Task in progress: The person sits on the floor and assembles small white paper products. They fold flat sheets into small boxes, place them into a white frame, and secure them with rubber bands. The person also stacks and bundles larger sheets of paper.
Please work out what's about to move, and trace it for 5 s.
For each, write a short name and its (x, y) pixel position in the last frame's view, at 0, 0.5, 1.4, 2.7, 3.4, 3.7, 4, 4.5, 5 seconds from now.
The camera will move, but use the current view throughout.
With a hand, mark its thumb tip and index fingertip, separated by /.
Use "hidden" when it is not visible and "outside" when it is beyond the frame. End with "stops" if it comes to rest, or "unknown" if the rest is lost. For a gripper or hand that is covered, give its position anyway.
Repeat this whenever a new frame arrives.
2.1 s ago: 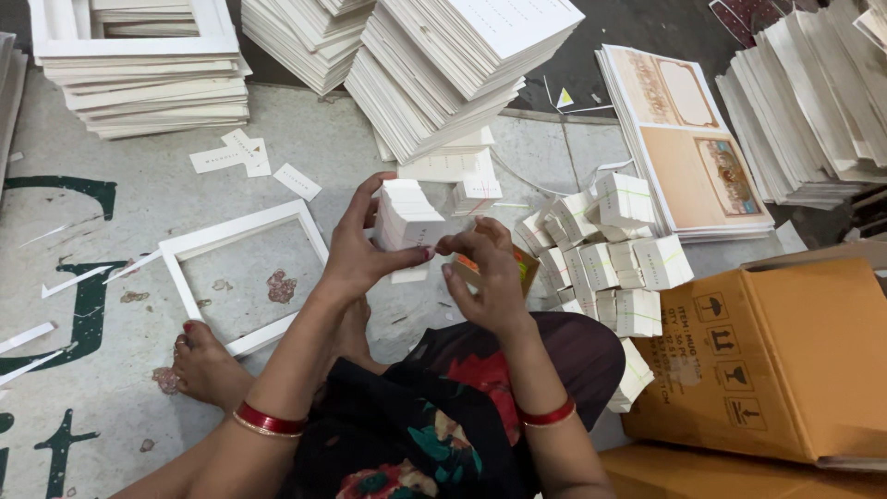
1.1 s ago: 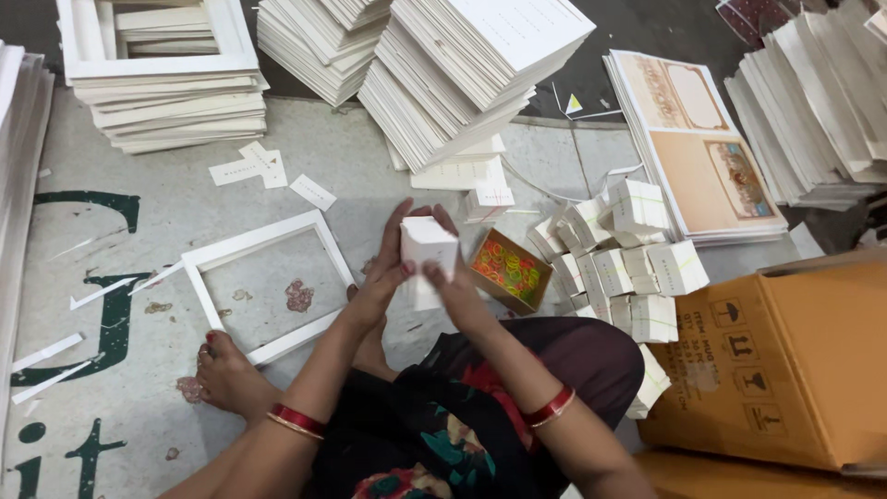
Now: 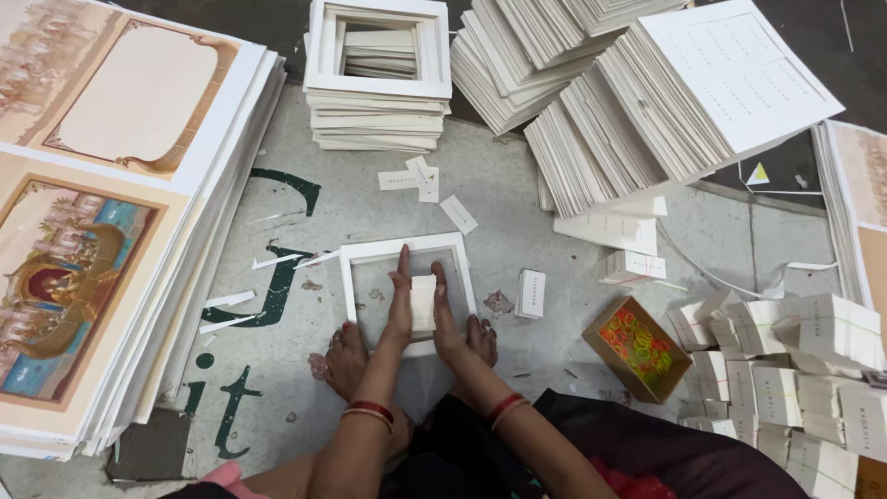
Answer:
thick bundle of small white cards: (423, 304) (424, 292) (417, 292) outside outside stops
short stack of small white cards: (531, 292) (531, 292) (531, 292) (531, 292) (532, 288) (542, 285) (545, 288) (552, 293) (552, 293)
left hand: (384, 270)/(403, 245) (400, 271)/(407, 248) (363, 255)/(409, 243) (401, 244)/(410, 238) (443, 266)/(449, 260) (432, 270)/(437, 257) (334, 222)/(328, 215) (407, 205)/(400, 175) (406, 183)/(395, 175)
right hand: (447, 288)/(441, 266) (449, 271)/(445, 251) (416, 328)/(417, 250) (764, 486)/(814, 485) (512, 299)/(544, 294) (522, 296)/(554, 291) (513, 271)/(539, 254) (453, 233)/(476, 216) (460, 197)/(465, 195)

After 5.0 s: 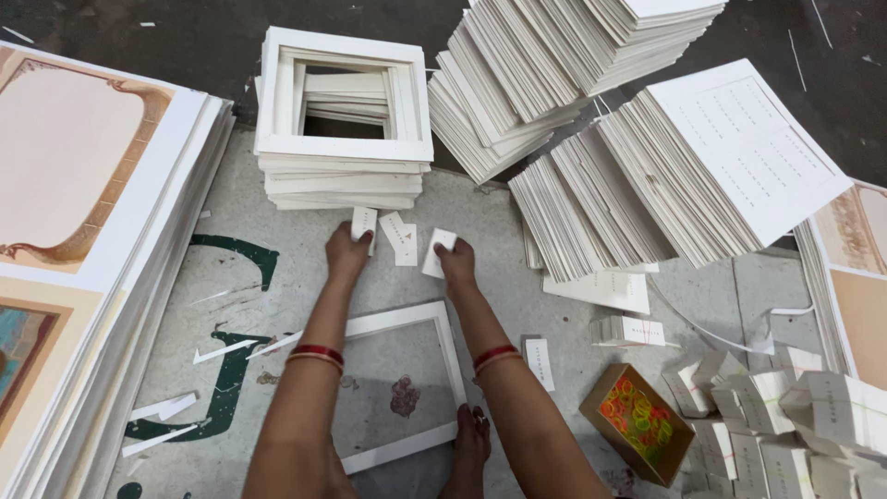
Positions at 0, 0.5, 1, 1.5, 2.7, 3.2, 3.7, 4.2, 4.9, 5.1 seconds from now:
bunch of loose white cards: (399, 241) (402, 242) (413, 281) (423, 281) (379, 292) (482, 387) (561, 482) (679, 355) (536, 369) (533, 365)
left hand: (373, 233)/(360, 223) (393, 238)/(386, 230) (402, 267)/(396, 257) (408, 283)/(408, 274) (348, 285)/(359, 273) (459, 327)/(455, 285) (511, 407)/(531, 348) (513, 383)/(502, 325) (395, 301)/(395, 279) (378, 304)/(368, 283)
right hand: (432, 244)/(437, 240) (416, 238)/(417, 233) (419, 273)/(414, 264) (422, 280)/(424, 265) (406, 276)/(409, 272) (457, 399)/(456, 309) (486, 450)/(492, 375) (603, 348)/(669, 310) (527, 381)/(512, 327) (522, 378)/(514, 318)

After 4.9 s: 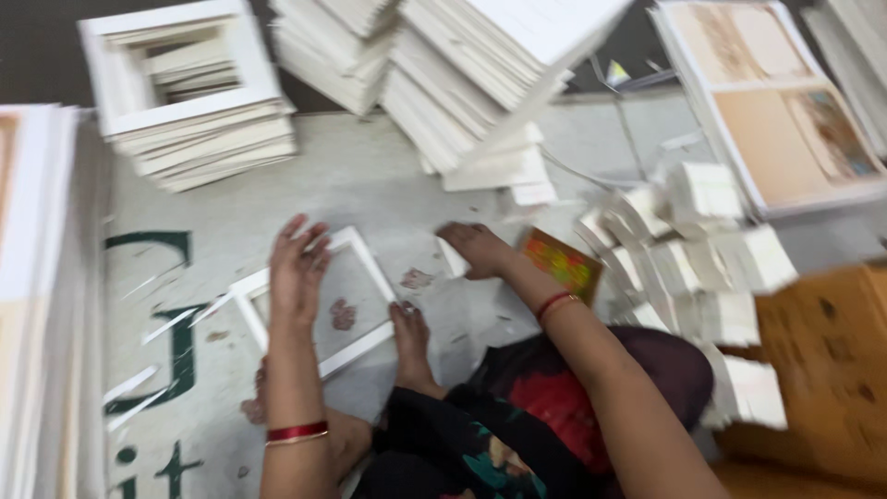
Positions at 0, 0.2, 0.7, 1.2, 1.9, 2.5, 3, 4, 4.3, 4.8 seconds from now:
white rectangular paper frame: (316, 308) (316, 308) (323, 302) (318, 288) outside (170, 43) stops
left hand: (304, 236)/(303, 218) (297, 245)/(284, 232) (280, 323)/(268, 322) (275, 298)/(243, 303) (111, 94)/(88, 74) (140, 112)/(113, 99) (327, 92)/(320, 80) (472, 30)/(498, 73) (471, 36)/(497, 79) (463, 35)/(490, 75)
right hand: (467, 276)/(439, 234) (462, 275)/(438, 225) (385, 280)/(391, 272) (388, 278)/(387, 273) (290, 24)/(286, 22) (283, 49)/(295, 38) (533, 101)/(518, 107) (558, 9)/outside (558, 3)/outside outside

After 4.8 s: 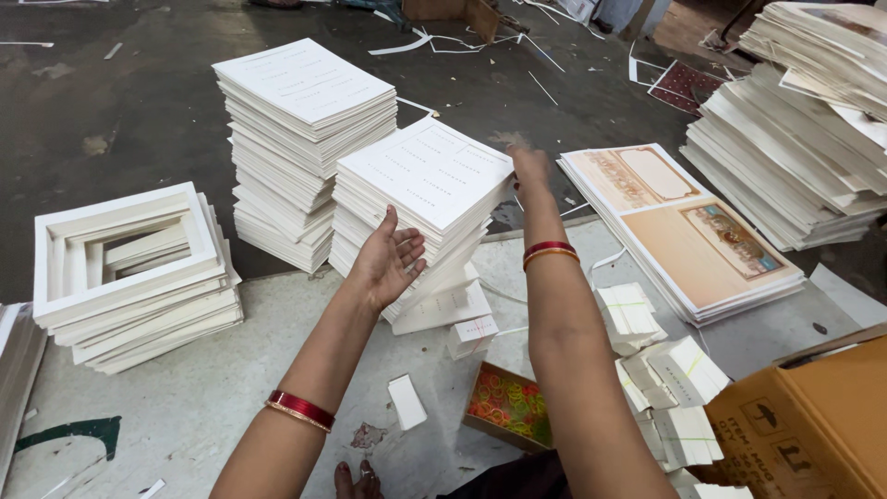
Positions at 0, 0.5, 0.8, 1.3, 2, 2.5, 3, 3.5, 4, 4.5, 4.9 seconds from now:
batch of white printed card sheets: (425, 173) (425, 173) (420, 166) (413, 202) (398, 193) (298, 244) (231, 389) (240, 418) (221, 428) (227, 423) (216, 412)
left hand: (389, 207)/(420, 232) (403, 192)/(416, 212) (405, 190)/(409, 196) (382, 238)/(382, 241) (361, 212)/(355, 204) (286, 292)/(274, 258) (192, 442)/(171, 411) (178, 466)/(142, 406) (90, 460)/(130, 399) (139, 416)/(173, 417) (61, 473)/(116, 411)
right hand: (506, 140)/(509, 154) (504, 141)/(511, 152) (497, 155)/(503, 163) (483, 168)/(487, 190) (447, 153)/(482, 172) (384, 250)/(419, 216) (309, 380)/(311, 368) (328, 378)/(325, 352) (338, 358)/(314, 332) (306, 348)/(311, 312) (238, 415)/(236, 367)

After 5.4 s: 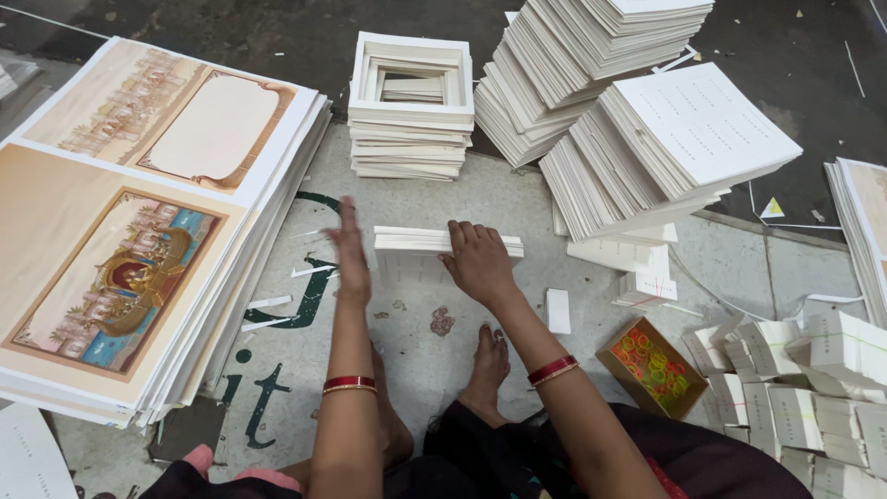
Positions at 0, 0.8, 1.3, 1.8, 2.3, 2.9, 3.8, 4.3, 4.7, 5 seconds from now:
batch of white printed card sheets: (446, 244) (444, 245) (442, 249) (442, 248) (442, 247) (444, 236) (438, 246) (435, 259) stops
left hand: (332, 230)/(355, 197) (450, 218)/(434, 216) (440, 224)/(421, 244) (449, 222)/(426, 241) (451, 222)/(427, 237) (432, 205)/(423, 184) (402, 252)/(395, 222) (395, 279)/(394, 257) stops
right hand: (443, 255)/(455, 220) (461, 259)/(475, 215) (565, 240)/(531, 212) (562, 232)/(535, 204) (546, 228)/(525, 201) (464, 251)/(461, 213) (462, 254)/(460, 225) (482, 263)/(489, 236) (478, 281)/(485, 261) (480, 274)/(485, 259)

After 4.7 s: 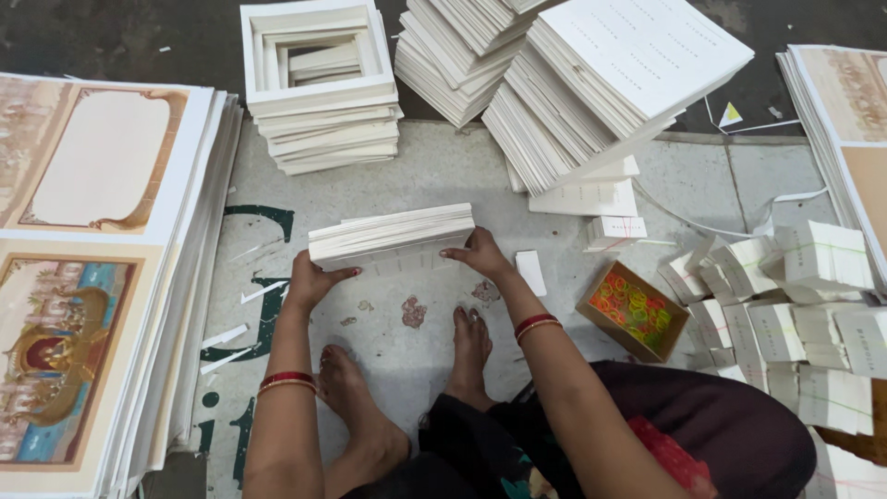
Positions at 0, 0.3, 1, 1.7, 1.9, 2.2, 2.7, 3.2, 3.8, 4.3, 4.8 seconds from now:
batch of white printed card sheets: (392, 244) (392, 239) (391, 300) (389, 294) (388, 300) (393, 304) (398, 312) (395, 319) stops
left hand: (357, 271)/(348, 248) (356, 265)/(348, 249) (354, 314)/(345, 302) (353, 310)/(308, 286) (346, 316)/(313, 291) (350, 295)/(339, 255) (375, 263)/(357, 255) (374, 282)/(360, 267) (380, 281)/(361, 261) (352, 289)/(359, 265) (352, 294)/(351, 269)
right hand: (443, 253)/(446, 230) (444, 246)/(446, 227) (431, 296)/(441, 296) (428, 298)/(458, 274) (429, 303)/(464, 259) (433, 309)/(463, 246) (392, 253)/(405, 253) (394, 274)/(395, 263) (399, 276)/(402, 261) (422, 268)/(416, 255) (429, 260)/(424, 255)

